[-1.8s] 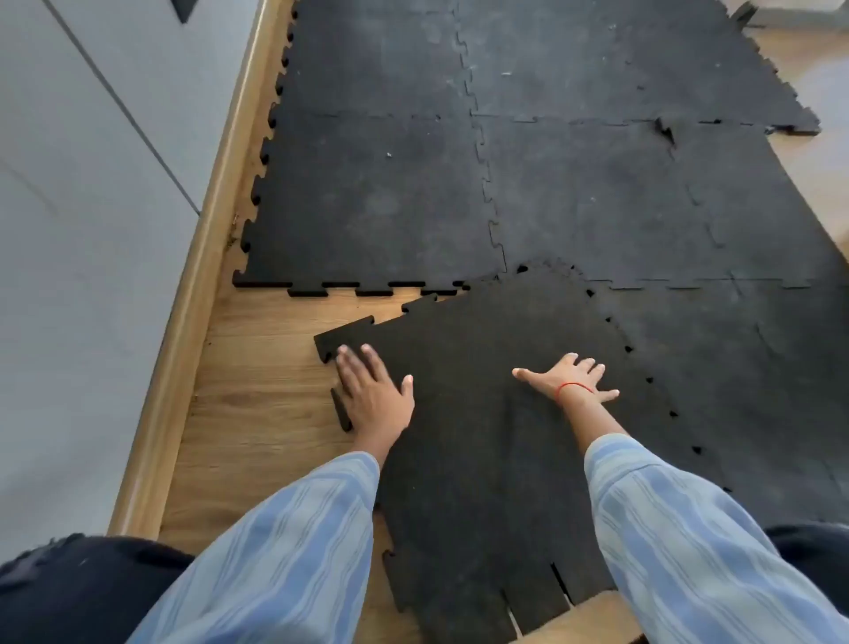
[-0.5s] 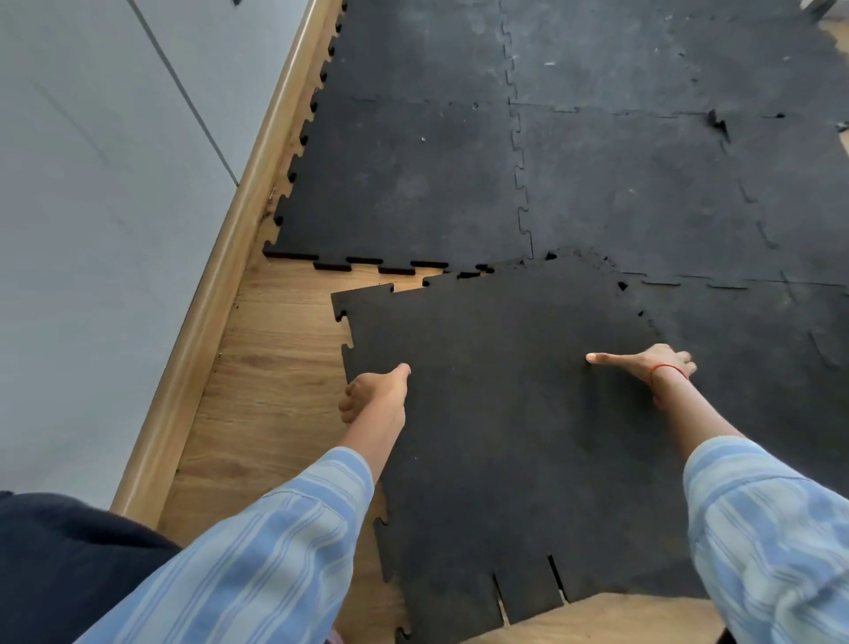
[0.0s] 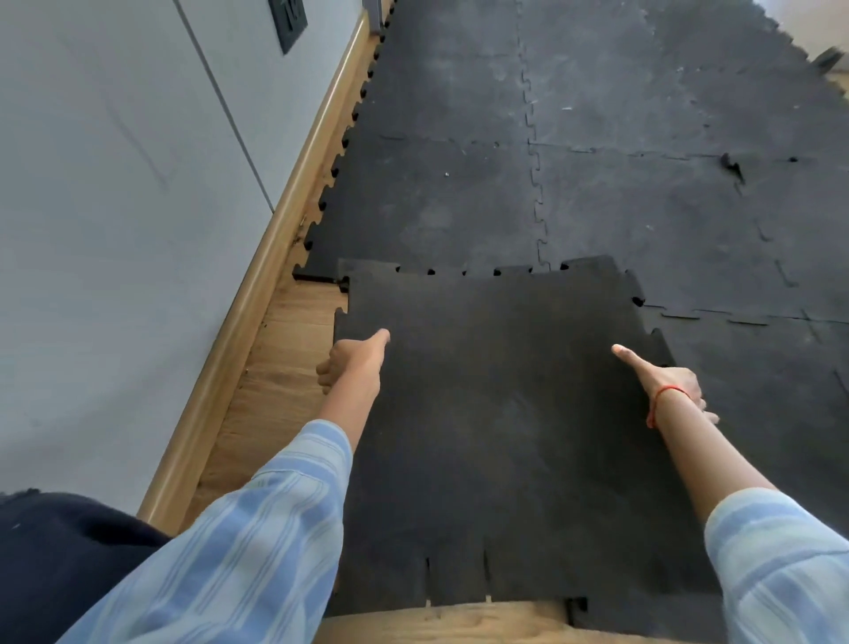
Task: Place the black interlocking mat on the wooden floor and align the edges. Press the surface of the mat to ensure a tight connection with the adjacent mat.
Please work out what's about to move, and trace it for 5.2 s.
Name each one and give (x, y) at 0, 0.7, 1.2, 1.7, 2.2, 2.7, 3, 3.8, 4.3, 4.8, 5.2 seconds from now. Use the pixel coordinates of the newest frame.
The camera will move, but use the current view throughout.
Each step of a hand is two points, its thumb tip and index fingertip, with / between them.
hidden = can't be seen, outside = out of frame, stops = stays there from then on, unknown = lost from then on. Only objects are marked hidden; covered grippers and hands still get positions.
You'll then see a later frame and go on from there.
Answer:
black interlocking mat tile: (511, 425) (429, 400) (415, 399) (425, 390) (425, 388) (404, 388) (397, 395) (395, 403) (396, 393) stops
left hand: (384, 337)/(357, 357) (377, 367)/(318, 336) (387, 400)/(361, 342) (392, 395)/(358, 343) (391, 351)/(359, 283) (370, 327)/(345, 258) (361, 332)/(337, 263) (359, 338)/(337, 270) (360, 342)/(351, 275) (360, 342)/(368, 278) (361, 343)/(368, 279)
right hand: (617, 345)/(651, 391) (462, 367)/(516, 363) (469, 376)/(537, 347) (484, 369)/(576, 344) (483, 367)/(574, 346) (475, 379)/(569, 360) (471, 381)/(560, 364) (479, 394)/(557, 369) (431, 323)/(477, 281) (435, 327)/(480, 286) (440, 330)/(482, 292)

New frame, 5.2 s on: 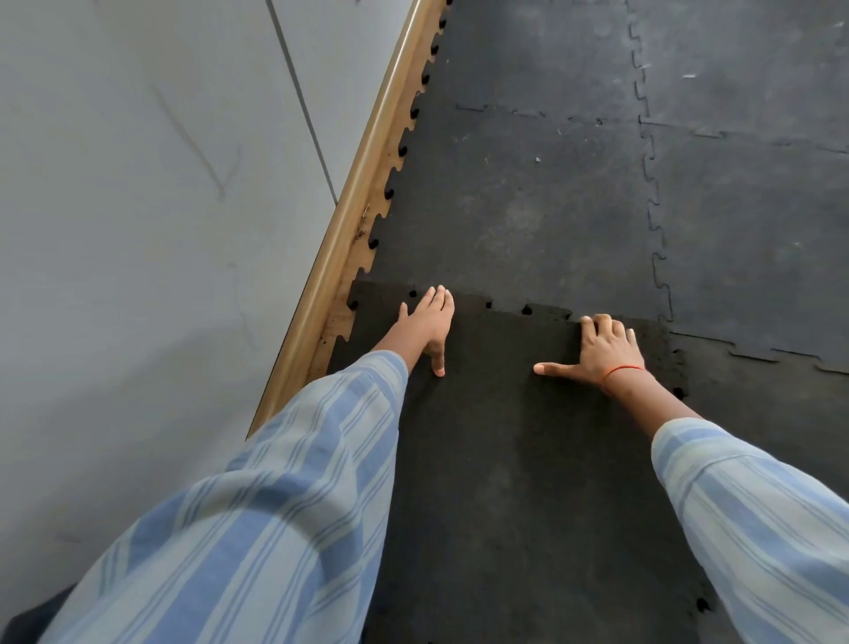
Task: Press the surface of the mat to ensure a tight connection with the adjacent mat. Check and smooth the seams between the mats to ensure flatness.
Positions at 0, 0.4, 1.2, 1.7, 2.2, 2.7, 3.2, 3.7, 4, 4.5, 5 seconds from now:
left hand: (436, 373)/(445, 292) (436, 371)/(444, 291) (445, 355)/(471, 301) (434, 373)/(403, 294) (486, 366)/(484, 318) (527, 359)/(528, 317) (620, 396)/(613, 341) (629, 396)/(616, 337) (676, 387)/(621, 328) (678, 387)/(625, 325) (687, 464)/(678, 396)
right hand: (535, 368)/(585, 319) (531, 368)/(575, 317) (494, 372)/(490, 313) (487, 373)/(467, 309) (519, 363)/(551, 319) (544, 359)/(555, 324) (633, 378)/(656, 350) (649, 403)/(678, 380) (684, 444)/(717, 434) (681, 444)/(722, 431) (714, 502)/(752, 495)

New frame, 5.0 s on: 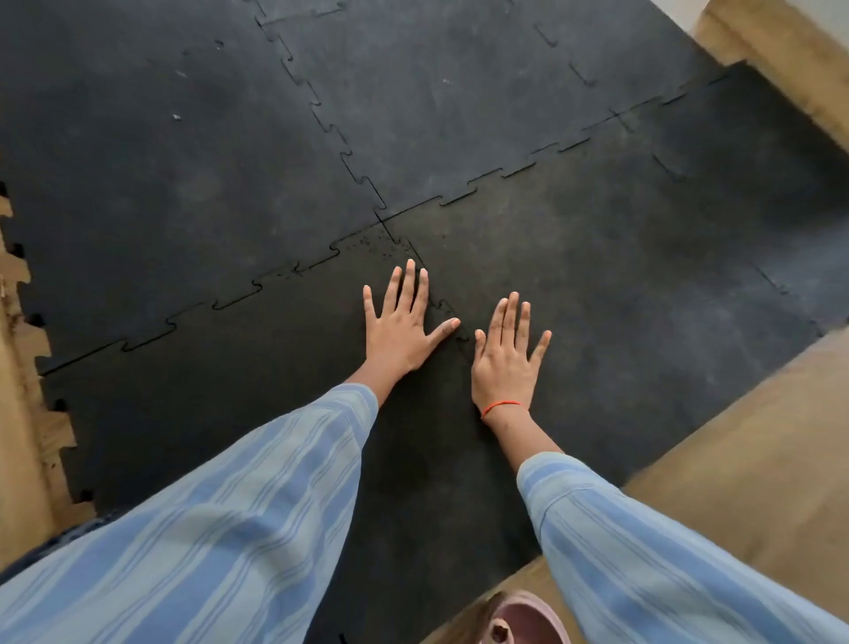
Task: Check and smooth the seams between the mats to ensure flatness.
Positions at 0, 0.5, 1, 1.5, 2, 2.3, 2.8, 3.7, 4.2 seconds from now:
left hand: (454, 318)/(421, 268) (501, 385)/(461, 300) (507, 400)/(472, 305) (507, 400)/(473, 304) (491, 368)/(475, 304) (481, 352)/(467, 299) (435, 319)/(424, 276) (354, 304)/(338, 269) (243, 344)/(140, 341)
right hand: (484, 334)/(508, 306) (561, 428)/(597, 409) (568, 449)/(594, 420) (553, 426)/(577, 410) (498, 390)/(522, 361) (497, 455)/(513, 416) (456, 415)/(455, 378) (379, 295)/(380, 265) (322, 301)/(342, 253)

